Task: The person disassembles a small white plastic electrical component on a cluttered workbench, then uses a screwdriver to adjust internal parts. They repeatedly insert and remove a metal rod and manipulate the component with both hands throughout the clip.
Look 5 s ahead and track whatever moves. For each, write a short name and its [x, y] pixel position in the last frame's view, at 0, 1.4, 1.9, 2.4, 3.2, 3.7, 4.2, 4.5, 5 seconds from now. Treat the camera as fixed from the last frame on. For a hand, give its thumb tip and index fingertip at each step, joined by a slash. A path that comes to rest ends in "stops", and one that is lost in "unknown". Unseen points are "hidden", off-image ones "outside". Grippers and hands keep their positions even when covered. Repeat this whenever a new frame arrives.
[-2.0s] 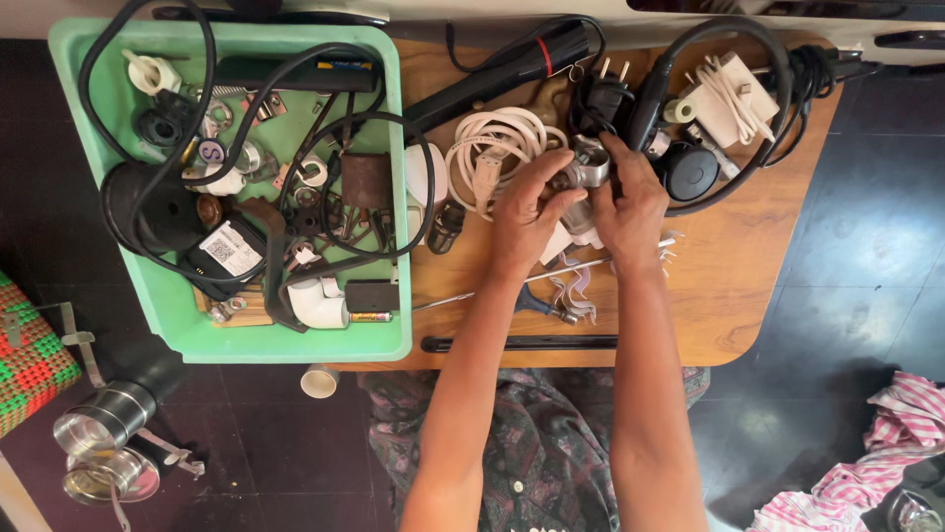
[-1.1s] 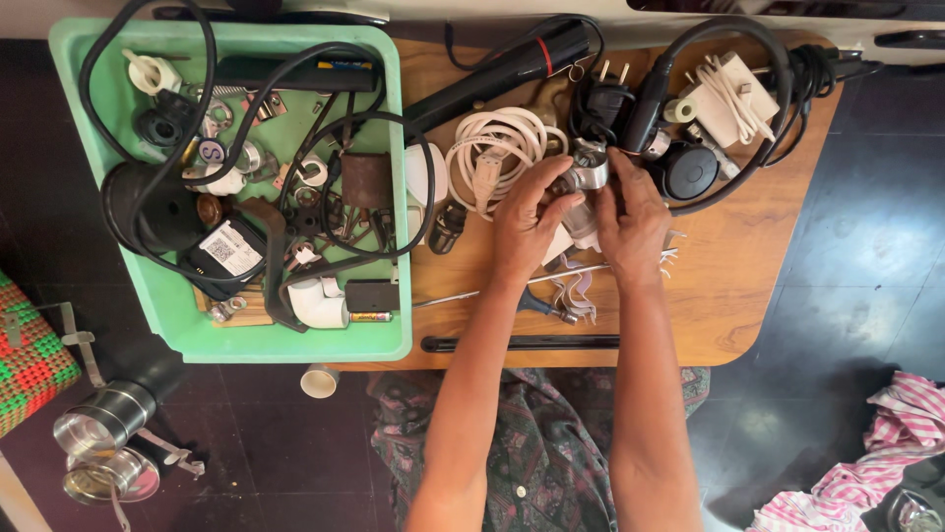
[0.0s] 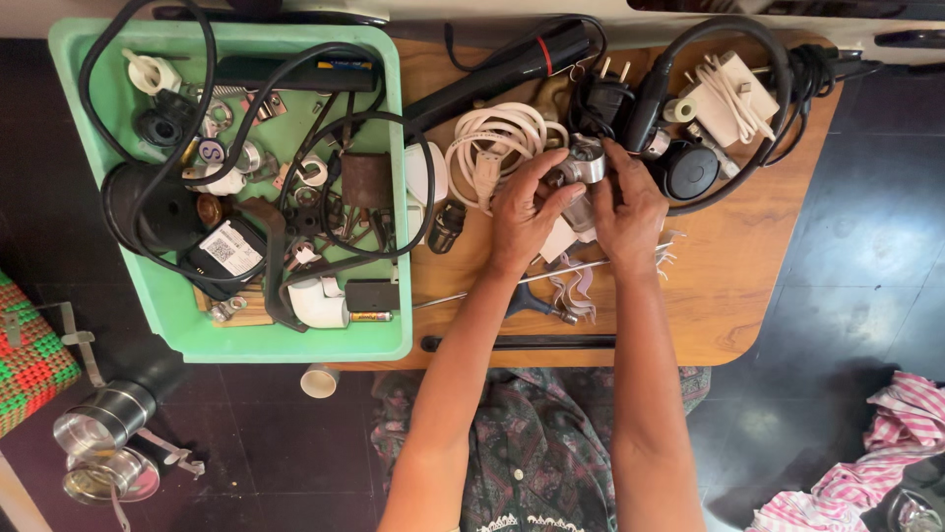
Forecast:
chrome tap valve fitting: [583, 163] [575, 166] [575, 165] [582, 163] [567, 178] stops
chrome ring-shaped fitting: [254, 160] [254, 160] [254, 160] [254, 160] [254, 160] [254, 160] [254, 160] [254, 160] [266, 195]
left hand: [581, 190]/[562, 150] [568, 184]/[557, 155] [550, 180]/[552, 163] [559, 186]/[559, 165] [556, 177]/[559, 157] [544, 182]/[566, 151] [563, 185]/[576, 162] [552, 196]/[574, 167] [555, 187]/[573, 168]
right hand: [605, 170]/[608, 133] [593, 180]/[599, 144] [598, 179]/[600, 140] [597, 181]/[608, 140] [576, 198]/[578, 185] [582, 194]/[586, 181] [588, 181]/[592, 174] [433, 241]/[413, 222] [259, 190]/[256, 158]

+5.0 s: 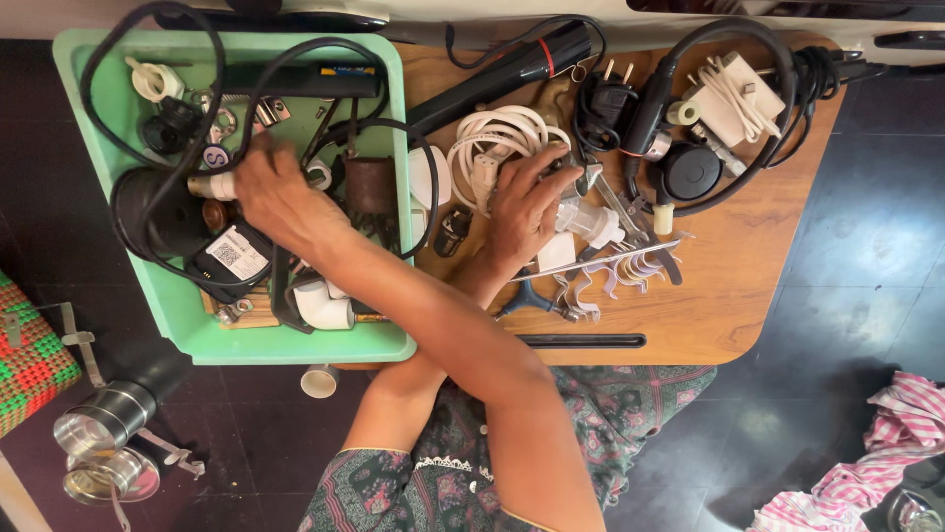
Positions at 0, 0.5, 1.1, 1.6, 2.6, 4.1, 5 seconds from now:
chrome ring-shaped fitting: [271, 195] [283, 231] [588, 208] [579, 208] [574, 201] [573, 185] [571, 185]
left hand: [558, 186]/[576, 167] [550, 179]/[565, 163] [582, 209]/[587, 182] [567, 207]/[585, 185] [572, 198]/[582, 174] [563, 181]/[569, 171] [564, 181]/[570, 170]
right hand: [262, 189]/[259, 157] [298, 251]/[289, 228] [599, 211]/[591, 197] [585, 217]/[599, 205] [582, 208]/[592, 209] [293, 119]/[316, 105] [318, 131]/[324, 118]

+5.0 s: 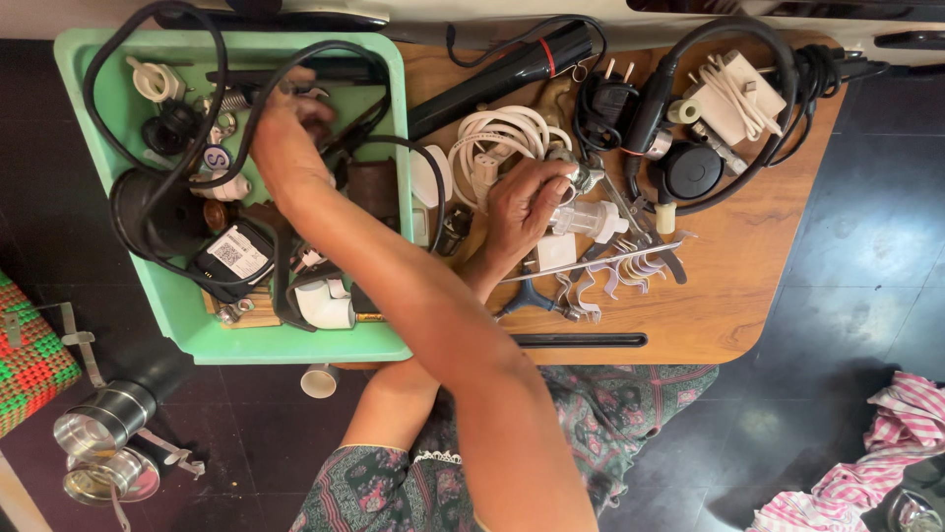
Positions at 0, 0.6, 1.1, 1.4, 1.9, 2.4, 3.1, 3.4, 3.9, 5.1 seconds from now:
chrome ring-shaped fitting: [573, 182] [575, 192] [581, 201] [571, 198] [572, 194] [565, 195] [581, 199] [581, 205] [587, 211] [582, 199]
small metal screw: hidden hidden [666, 230] [598, 212] [610, 226] [587, 218] [602, 214] [605, 218] hidden [604, 211]
left hand: [566, 178]/[572, 167] [568, 197]/[582, 177] [569, 220]/[575, 172] [559, 221]/[571, 179] [559, 211]/[574, 172] [547, 215]/[566, 163] [572, 219]/[579, 178] [575, 227]/[583, 183] [580, 232]/[592, 191] [576, 222]/[583, 177]
right hand: [318, 128]/[324, 114] [471, 245]/[473, 228] [631, 231]/[637, 229] [595, 216]/[602, 216] [598, 218]/[609, 215] [585, 218]/[595, 215] [598, 211]/[609, 207] [600, 210]/[609, 206] [609, 209]/[608, 209] [601, 209]/[612, 203]

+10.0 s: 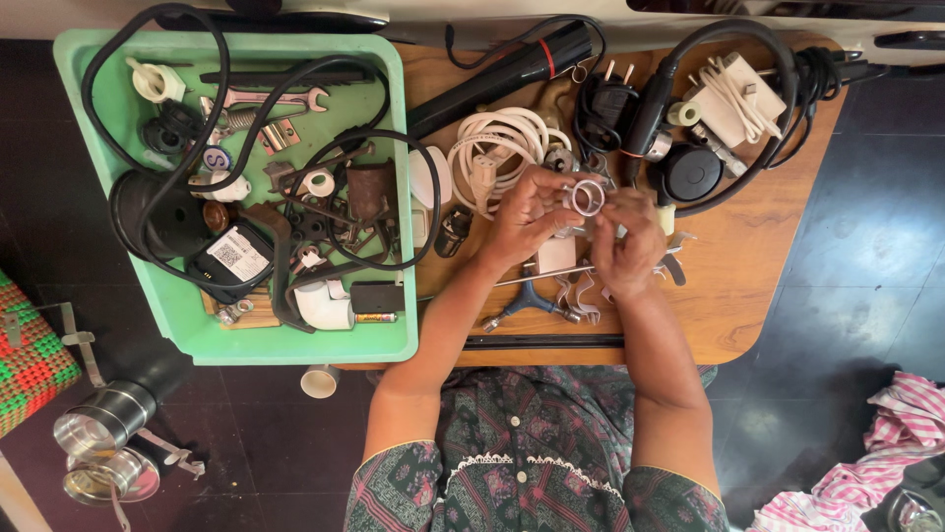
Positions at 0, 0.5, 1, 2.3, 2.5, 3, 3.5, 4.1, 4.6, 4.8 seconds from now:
chrome ring-shaped fitting: [586, 198] [585, 196] [586, 198] [558, 197] [552, 194] [555, 219] [555, 215] [564, 213] [551, 213] [550, 205]
long thin metal rod: [552, 273] [552, 273] [552, 273] [556, 273] [556, 274] [556, 274] [575, 283] [822, 312] [683, 268] [685, 267]
left hand: [578, 215]/[572, 185] [575, 215]/[566, 184] [573, 214]/[571, 183] [531, 192]/[552, 185] [533, 211]/[548, 179] [543, 222]/[559, 198] [542, 222]/[557, 196] [555, 205]/[577, 202] [549, 213]/[562, 205] [555, 220]/[559, 197]
right hand: [601, 208]/[613, 204] [599, 203]/[611, 201] [599, 209]/[612, 203] [535, 304]/[519, 273] [532, 308]/[521, 279] [536, 301]/[526, 272] [539, 300]/[530, 278] [886, 392]/[862, 358] [669, 274]/[685, 259] [674, 265]/[684, 255]

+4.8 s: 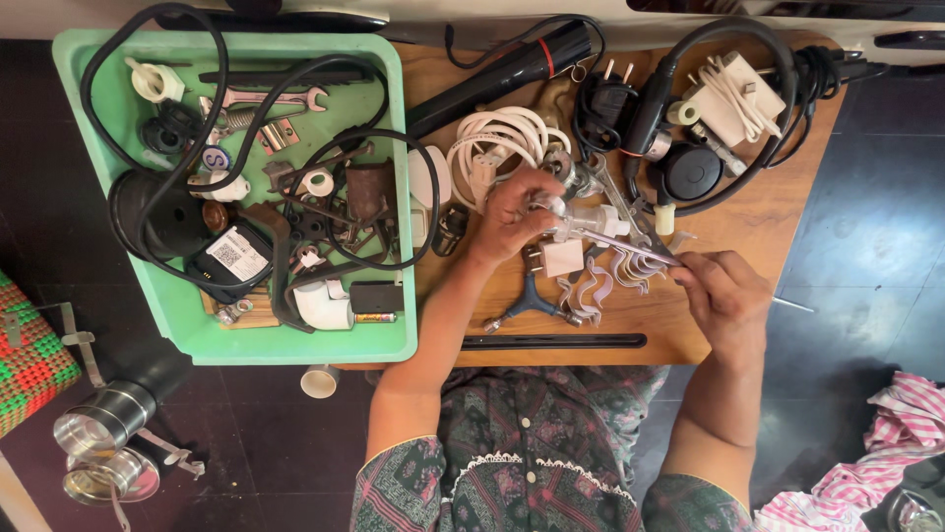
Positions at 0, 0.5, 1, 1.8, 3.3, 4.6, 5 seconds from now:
chrome ring-shaped fitting: [548, 205] [529, 206] [504, 222] [511, 217] [527, 221] [550, 221] [538, 205]
long thin metal rod: [684, 266] [660, 261] [666, 254] [667, 263] [674, 271] [683, 290] [678, 274]
left hand: [553, 220]/[558, 197] [540, 212]/[537, 203] [494, 207]/[508, 207] [505, 195]/[514, 200] [527, 195]/[524, 204] [554, 189]/[544, 204] [540, 184]/[544, 194]
right hand: [672, 264]/[682, 255] [640, 263]/[640, 239] [614, 257]/[603, 225] [611, 256]/[587, 226] [606, 252]/[598, 226] [590, 239]/[608, 228] [593, 236]/[606, 202]

